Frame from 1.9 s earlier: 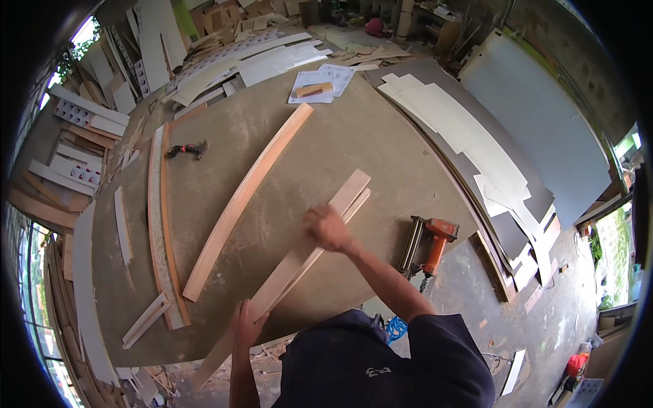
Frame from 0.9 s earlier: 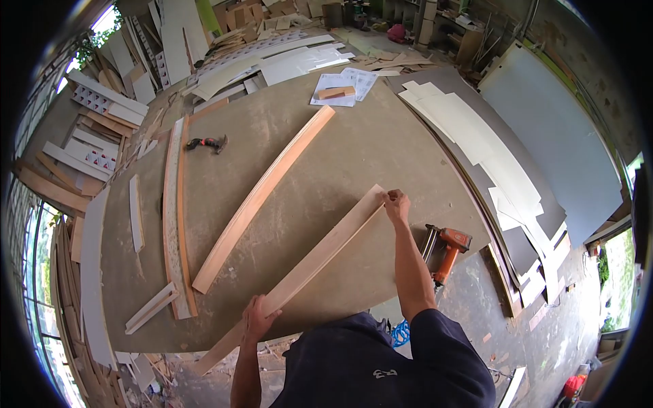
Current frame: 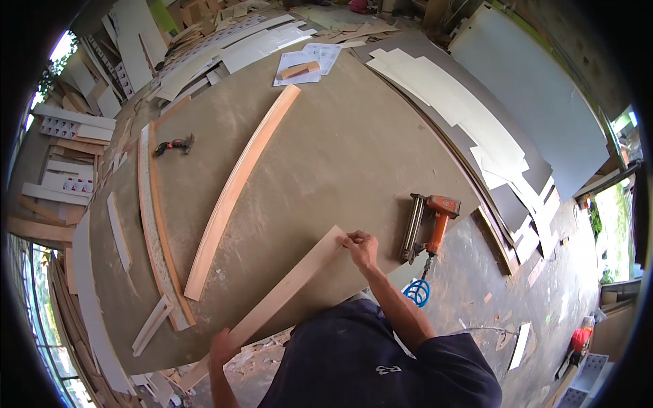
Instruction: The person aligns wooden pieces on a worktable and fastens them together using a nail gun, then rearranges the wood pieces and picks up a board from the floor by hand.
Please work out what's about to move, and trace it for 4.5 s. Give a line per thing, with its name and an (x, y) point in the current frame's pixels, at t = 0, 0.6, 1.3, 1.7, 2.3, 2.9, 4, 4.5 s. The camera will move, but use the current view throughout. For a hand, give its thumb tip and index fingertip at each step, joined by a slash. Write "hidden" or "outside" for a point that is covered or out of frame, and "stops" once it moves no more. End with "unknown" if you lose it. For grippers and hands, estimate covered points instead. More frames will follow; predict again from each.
long pale wooden strips, paired together: (273, 303) (254, 321) (267, 317) (267, 319) (270, 318) (268, 312) stops
orange pneumatic nail gun with blue hose: (434, 219) (434, 219) (434, 219) (434, 219) (434, 219) (432, 219) (363, 236) (363, 236)
left hand: (241, 349)/(231, 336) (335, 250)/(339, 230) (340, 249)/(343, 237) (340, 248)/(342, 236) (341, 248)/(340, 238) (340, 247)/(340, 235) stops
right hand: (342, 237)/(346, 238) (340, 240)/(344, 240) (342, 248)/(343, 241) (344, 248)/(343, 241) (380, 235)/(380, 231) (424, 241)/(427, 231) (369, 257)/(374, 262) (367, 257)/(372, 262)

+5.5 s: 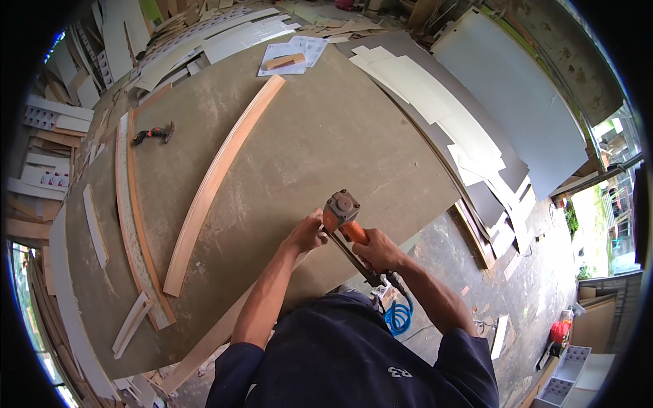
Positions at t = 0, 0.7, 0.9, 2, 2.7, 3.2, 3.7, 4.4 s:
long pale wooden strips, paired together: (251, 302) (250, 300) (250, 304) (264, 290) (264, 291) (264, 291) (266, 290) (293, 273)
orange pneumatic nail gun with blue hose: (348, 225) (347, 228) (351, 229) (364, 223) (352, 231) (350, 233) (368, 234) (382, 238)
left hand: (322, 235)/(330, 226) (321, 245)/(326, 224) (299, 265)/(288, 234) (298, 270)/(287, 255) (299, 271)/(287, 257) (299, 271)/(289, 255) (283, 285)/(272, 270) (305, 276)/(297, 259)
right hand: (356, 246)/(356, 248) (355, 250)/(353, 247) (358, 250)/(356, 249) (370, 245)/(370, 246) (360, 253)/(361, 254) (359, 255)/(356, 253) (374, 259)/(372, 255) (385, 262)/(382, 256)

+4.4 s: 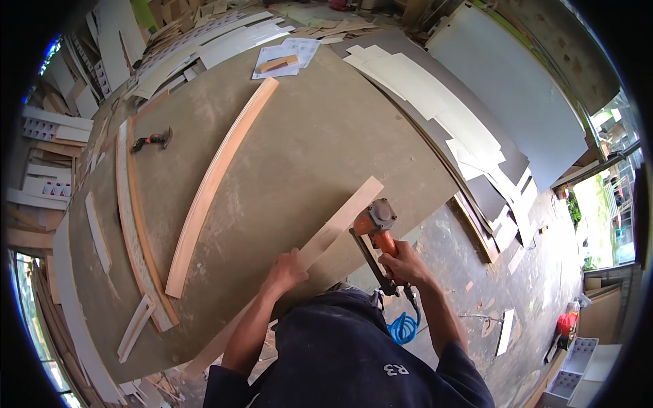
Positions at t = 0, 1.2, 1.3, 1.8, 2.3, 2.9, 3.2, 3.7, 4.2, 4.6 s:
long pale wooden strips, paired together: (292, 271) (292, 271) (291, 271) (290, 272) (304, 260) (309, 253) (309, 253) (309, 254) (308, 254) (320, 244)
orange pneumatic nail gun with blue hose: (377, 233) (359, 235) (358, 236) (379, 240) (382, 238) (361, 234) (361, 234) (357, 238) (373, 243) (391, 246)
left hand: (303, 274)/(295, 257) (305, 274)/(296, 257) (306, 274)/(297, 257) (285, 293)/(276, 279) (297, 281)/(287, 266) (311, 269)/(300, 254) (311, 269)/(301, 254) (312, 269)/(302, 254) (292, 286)/(284, 269) (289, 289)/(281, 272)
right hand: (381, 257)/(379, 251) (367, 259)/(365, 254) (366, 260)/(362, 253) (382, 266)/(381, 259) (385, 262)/(384, 258) (370, 258)/(365, 250) (369, 258)/(361, 247) (365, 261)/(363, 254) (379, 269)/(376, 261) (395, 268)/(392, 262)

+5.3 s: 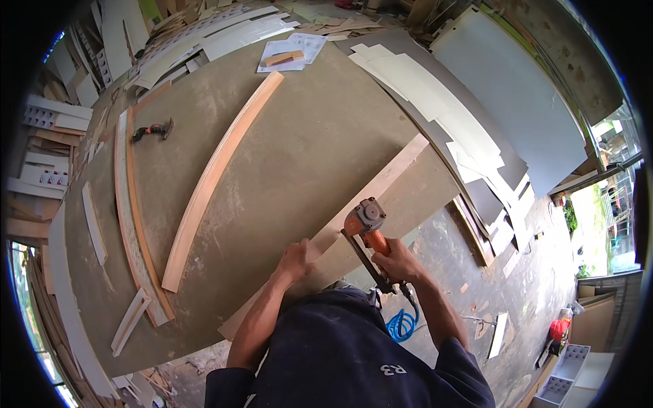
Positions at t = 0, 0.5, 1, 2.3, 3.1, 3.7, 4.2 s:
long pale wooden strips, paired together: (336, 227) (336, 227) (335, 228) (357, 208) (357, 208) (357, 211) (375, 193)
orange pneumatic nail gun with blue hose: (368, 232) (367, 232) (368, 237) (366, 238) (361, 242) (386, 249) (375, 241)
left hand: (312, 265)/(305, 248) (314, 266)/(307, 249) (314, 266)/(306, 248) (310, 274)/(300, 257) (310, 274)/(302, 258) (280, 308)/(271, 290) (312, 278)/(300, 263)
right hand: (375, 256)/(370, 245) (374, 256)/(369, 244) (376, 261)/(370, 251) (374, 263)/(372, 256) (370, 267)/(368, 261) (391, 274)/(388, 265) (381, 269)/(377, 258)

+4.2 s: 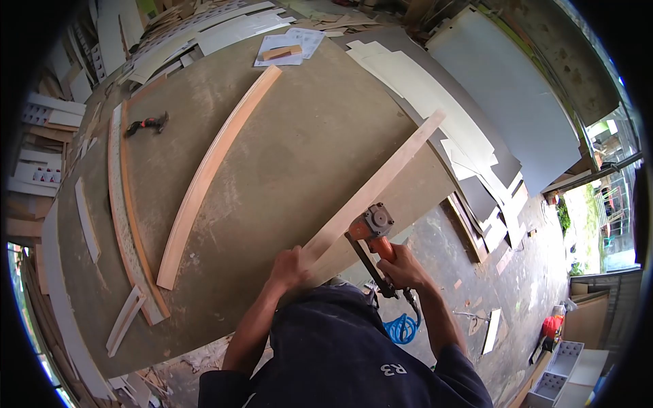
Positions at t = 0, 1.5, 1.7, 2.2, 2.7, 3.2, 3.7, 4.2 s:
orange pneumatic nail gun with blue hose: (374, 236) (380, 245) (380, 247) (362, 239) (359, 241) (354, 244) (343, 257) (338, 261)
left hand: (310, 273)/(298, 258) (288, 292)/(281, 273) (291, 289)/(283, 271) (315, 275)/(301, 254) (316, 276)/(300, 255) (310, 274)/(300, 253) stops
right hand: (382, 263)/(377, 253) (386, 269)/(382, 260) (386, 271)/(381, 263) (370, 266)/(365, 256) (367, 266)/(363, 257) (363, 271)/(359, 258) (355, 283)/(350, 270) (349, 287)/(345, 274)

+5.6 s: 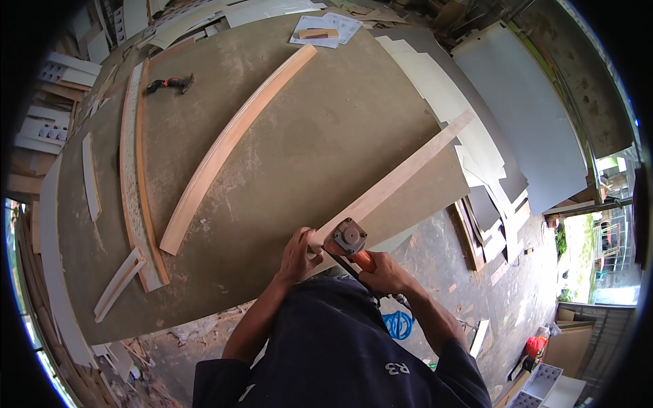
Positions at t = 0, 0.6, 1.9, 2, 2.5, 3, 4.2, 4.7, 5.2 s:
long pale wooden strips, paired together: (399, 175) (385, 182) (254, 199) (224, 177) (215, 150) (225, 149) (261, 140) stops
orange pneumatic nail gun with blue hose: (352, 249) (380, 241) (391, 215) (390, 215) (389, 214) (390, 217) (426, 276) (457, 333) (542, 258)
left hand: (320, 255)/(315, 231) (296, 258)/(285, 236) (231, 257)/(210, 238) (208, 237)/(186, 218) (206, 188)/(186, 172) (216, 189)/(192, 169) (285, 244)/(272, 231) (404, 219)/(386, 206) (399, 218)/(384, 203)
right hand: (363, 276)/(356, 260) (382, 263)/(382, 254) (377, 228)/(395, 214) (377, 228)/(394, 214) (376, 229)/(394, 216) (376, 229)/(394, 216) (419, 292)/(425, 284) (450, 341)/(455, 338) (545, 268)/(544, 264)

